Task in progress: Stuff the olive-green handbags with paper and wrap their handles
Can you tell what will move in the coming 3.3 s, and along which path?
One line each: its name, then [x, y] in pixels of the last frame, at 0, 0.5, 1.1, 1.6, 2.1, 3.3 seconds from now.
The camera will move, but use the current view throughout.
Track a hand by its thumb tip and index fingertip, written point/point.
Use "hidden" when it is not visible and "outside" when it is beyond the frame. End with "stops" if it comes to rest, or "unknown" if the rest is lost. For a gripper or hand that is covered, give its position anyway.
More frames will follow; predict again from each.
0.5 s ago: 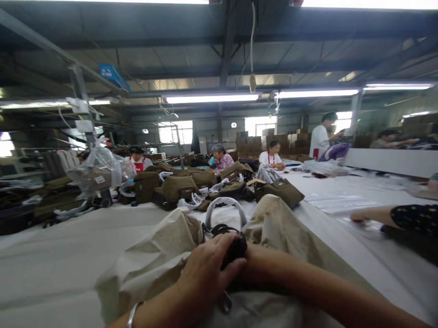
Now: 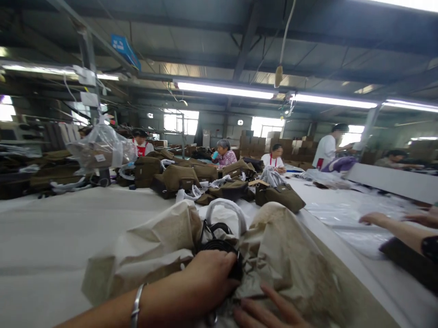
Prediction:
large sheet of off-white stuffing paper: hidden [216, 259] [220, 260] [221, 247] [231, 235] [209, 227]
black shoulder strap: [222, 251] [213, 228] [213, 228] [213, 228] hidden hidden
left hand: [235, 288]/[234, 274] [197, 223]/[203, 227] [201, 230]/[213, 217] [182, 232]/[196, 238] [203, 220]/[210, 225] [178, 210]/[179, 207]

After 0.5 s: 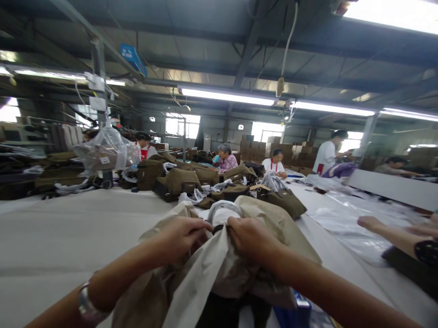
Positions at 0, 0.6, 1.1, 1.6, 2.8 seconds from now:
large sheet of off-white stuffing paper: [222, 260] [227, 261] [227, 249] [236, 237] [215, 229]
left hand: [205, 224]/[209, 229] [210, 231]/[220, 219] [190, 233]/[203, 239] [208, 222]/[214, 227] [186, 211]/[185, 209]
right hand: [234, 227]/[233, 230] [242, 230]/[237, 228] [242, 242]/[238, 243] [266, 230]/[245, 218] [218, 255]/[210, 246]

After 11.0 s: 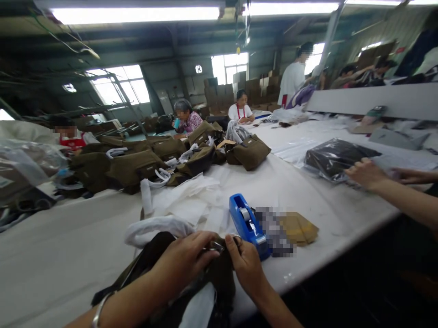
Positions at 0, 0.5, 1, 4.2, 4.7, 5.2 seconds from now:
olive-green handbag with wrapped handles: [178, 282] [182, 286] [191, 285] [173, 293] [181, 285] [187, 282]
left hand: [212, 253]/[213, 249] [214, 256]/[217, 258] [104, 291]/[126, 289] unknown
right hand: [228, 237]/[227, 257] [226, 239]/[229, 258] [243, 222]/[247, 240] [251, 272]/[249, 257] [211, 266]/[211, 247] [198, 260]/[189, 248]

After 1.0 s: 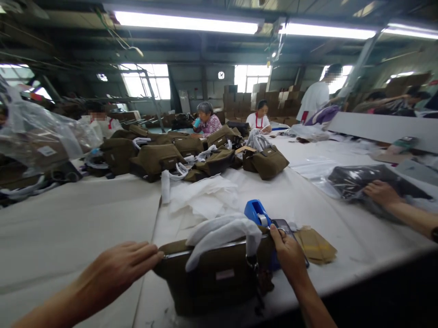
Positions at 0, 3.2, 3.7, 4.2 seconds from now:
olive-green handbag with wrapped handles: [214, 273] [199, 276] [207, 270] [213, 269]
right hand: [269, 225]/[268, 243] [277, 273]/[271, 259] [249, 255]/[253, 237] [242, 247]/[231, 235]

